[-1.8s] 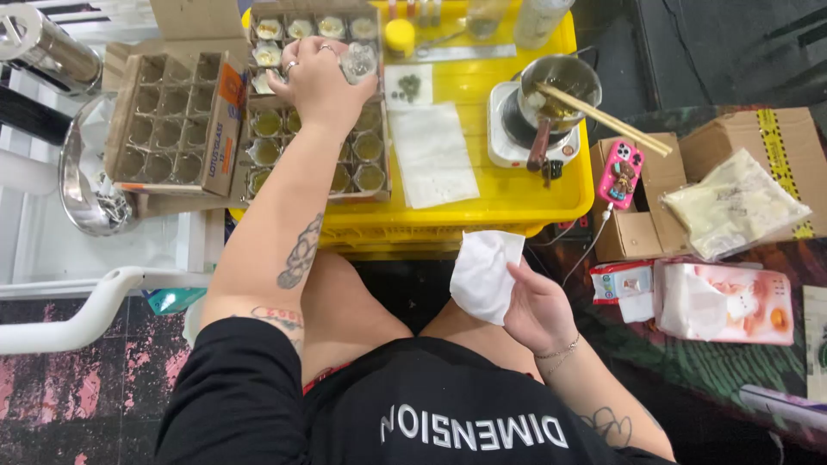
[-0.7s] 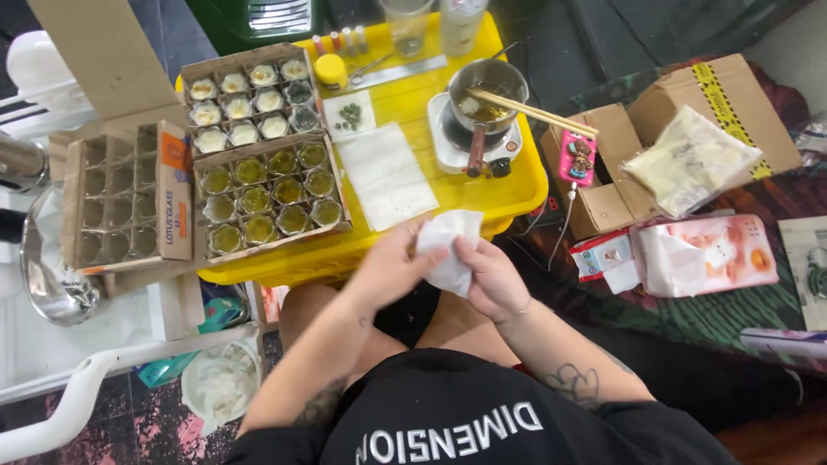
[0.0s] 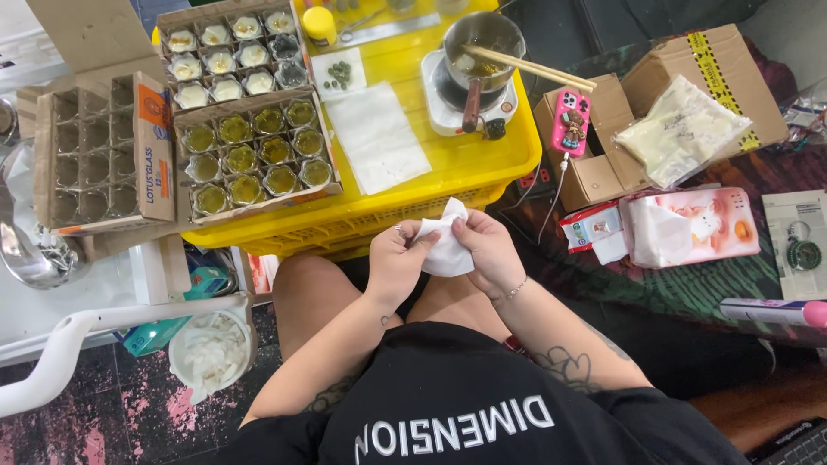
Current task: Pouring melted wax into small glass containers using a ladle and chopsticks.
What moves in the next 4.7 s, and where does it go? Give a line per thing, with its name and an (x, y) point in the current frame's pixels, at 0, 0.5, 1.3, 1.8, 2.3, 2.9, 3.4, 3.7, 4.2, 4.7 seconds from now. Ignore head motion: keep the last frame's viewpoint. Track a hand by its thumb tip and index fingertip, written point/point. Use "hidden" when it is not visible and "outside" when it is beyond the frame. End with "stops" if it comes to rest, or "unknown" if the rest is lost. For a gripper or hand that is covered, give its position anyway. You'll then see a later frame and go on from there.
small white wipe: (443, 242) (415, 239) (424, 252) (390, 229) (460, 238) (446, 172) (474, 159) stops
pair of wooden chopsticks: (530, 67) (530, 67) (530, 67) (530, 67) (530, 67) (530, 67) (530, 67) (545, 29) outside outside
left hand: (437, 235)/(436, 237) (405, 231)/(411, 229) (423, 230)/(422, 234) (462, 263)/(458, 204) (446, 305)/(458, 258) (395, 301)/(398, 283) (436, 135)/(462, 145) (479, 93)/(495, 117) (490, 123)/(499, 136) (491, 125)/(499, 137)
right hand: (456, 219)/(448, 217) (407, 236)/(451, 177) (424, 248)/(413, 231) (449, 225)/(429, 208) (479, 214)/(457, 212) (474, 155)/(482, 141) (549, 104)/(568, 81) (564, 18)/(546, 36) outside/(565, 13) outside/(591, 5)

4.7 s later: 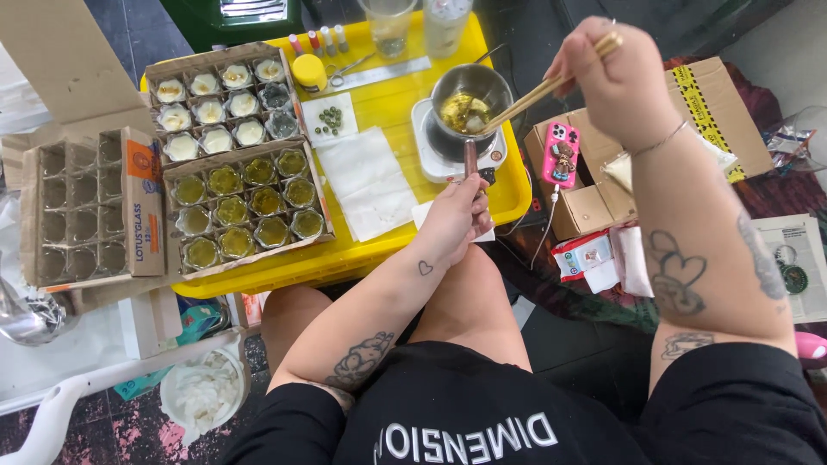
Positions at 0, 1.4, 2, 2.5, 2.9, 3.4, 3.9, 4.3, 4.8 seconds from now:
pair of wooden chopsticks: (549, 85) (556, 101) (544, 103) (516, 94) (523, 118) (522, 92) (533, 100) (537, 111) (542, 100)
right hand: (570, 41)/(569, 73) (607, 57)/(586, 88) (626, 83)/(597, 101) (525, 69)/(526, 91) (525, 116)/(527, 115) (531, 92)/(536, 98) (555, 84)/(551, 96) (556, 95)/(553, 111) (573, 59)/(560, 86)

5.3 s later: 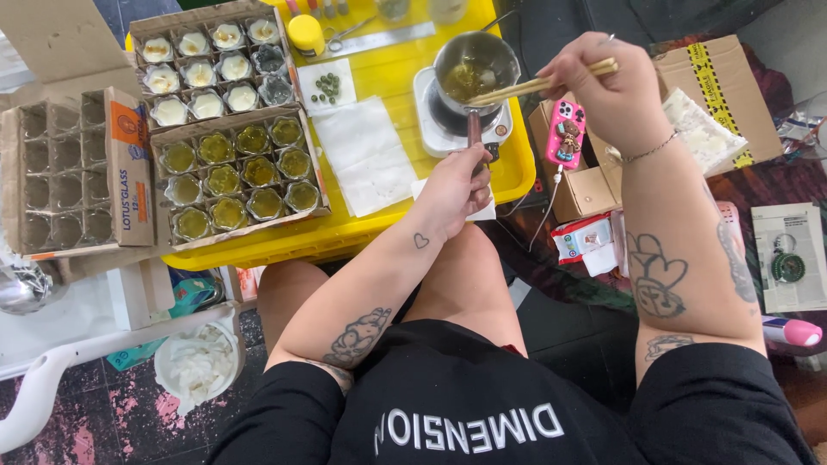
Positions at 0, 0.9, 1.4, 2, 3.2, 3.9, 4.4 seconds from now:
pair of wooden chopsticks: (543, 84) (538, 74) (546, 65) (539, 78) (566, 56) (533, 69) (545, 64)
steel saucepan with wooden handle: (476, 72) (479, 74) (481, 73) (482, 73) (476, 69) (479, 66) (455, 57)
left hand: (479, 146)/(486, 161) (480, 152)/(487, 166) (474, 154)/(481, 168) (470, 157)/(477, 171) (478, 141)/(490, 157) (469, 145)/(479, 155) (403, 195)/(422, 192)
right hand: (561, 60)/(554, 82) (559, 45)/(553, 71) (563, 39)/(559, 65) (549, 69)/(552, 81) (655, 19)/(621, 39) (556, 49)/(548, 79) (606, 26)/(589, 24)

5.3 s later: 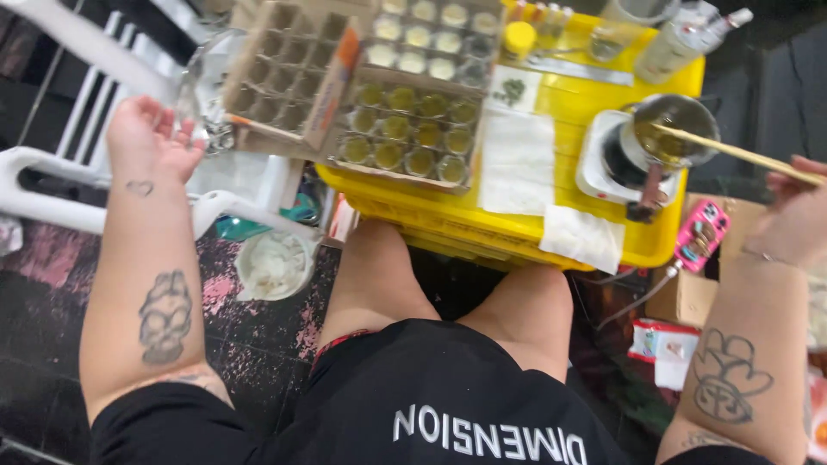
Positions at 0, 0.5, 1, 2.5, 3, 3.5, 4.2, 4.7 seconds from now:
pair of wooden chopsticks: (743, 155) (745, 147) (746, 138) (760, 182) (712, 172) (698, 176) (744, 149) (745, 171)
steel kidney dish of wicks: (207, 93) (207, 93) (210, 90) (487, 127) (521, 139) (523, 150) (520, 156) (525, 149)
left hand: (151, 95)/(160, 103) (197, 109)/(216, 119) (202, 127)/(220, 121) (422, 186)/(412, 158) (454, 197)/(444, 166) (446, 212)/(436, 178) (425, 222)/(415, 191) (427, 219)/(419, 189)

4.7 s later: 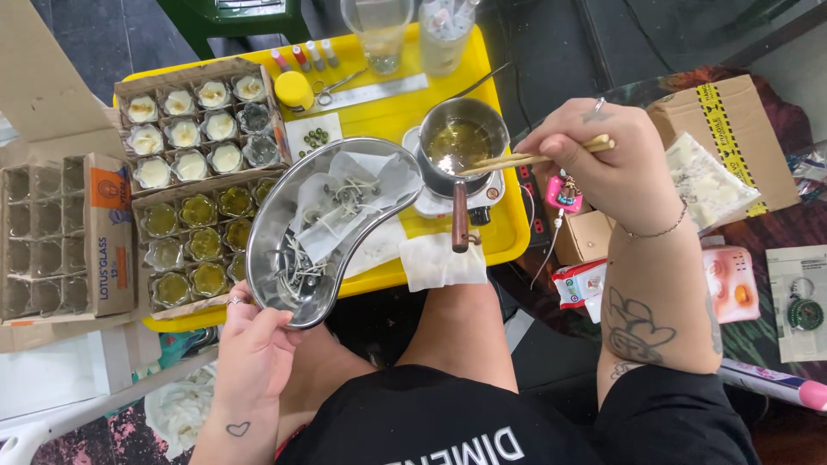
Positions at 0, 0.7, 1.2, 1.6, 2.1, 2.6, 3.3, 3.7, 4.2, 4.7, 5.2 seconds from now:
pair of wooden chopsticks: (535, 158) (533, 133) (503, 152) (508, 155) (521, 151) (517, 152) (502, 142) (519, 127) (526, 120) (511, 133) (525, 125)
left hand: (285, 310)/(262, 281) (284, 317)/(260, 283) (281, 316)/(257, 288) (279, 317)/(255, 288) (274, 321)/(251, 289) (276, 323)/(254, 291) (276, 325)/(255, 293) stops
right hand: (544, 133)/(530, 146) (547, 103)/(533, 114) (522, 137)/(514, 136) (538, 140)/(529, 136) (575, 147)/(566, 138) (553, 154)/(539, 139) (525, 133)/(514, 127) (580, 90)/(564, 84) (594, 88)/(556, 98) (562, 102)/(528, 128) (597, 99)/(574, 92)

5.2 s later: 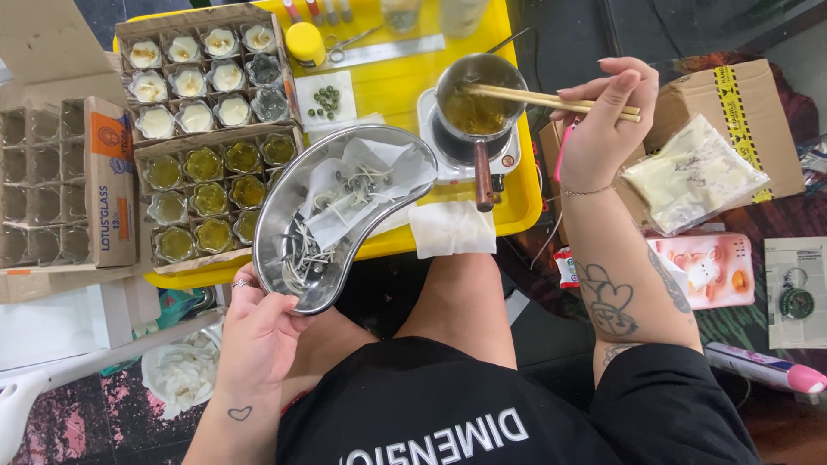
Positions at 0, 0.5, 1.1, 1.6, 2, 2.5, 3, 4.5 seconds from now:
pair of wooden chopsticks: (553, 101) (558, 100) (558, 116) (549, 103) (558, 98) (538, 113) (557, 110) (523, 177)
steel kidney dish of wicks: (331, 211) (334, 211) (333, 211) (332, 212) (333, 212) (334, 214) (334, 213) (356, 208)
left hand: (290, 296)/(268, 263) (292, 296)/(272, 265) (291, 297)/(271, 266) (291, 298)/(268, 266) (291, 297)/(271, 265) (291, 299)/(272, 269) (292, 298)/(271, 266) (313, 291)/(297, 260)
right hand: (634, 75)/(608, 67) (661, 77)/(627, 72) (593, 114)/(565, 113) (630, 77)/(600, 74) (654, 74)/(613, 76) (594, 95)/(571, 91) (663, 77)/(631, 76) (655, 150)/(614, 147)

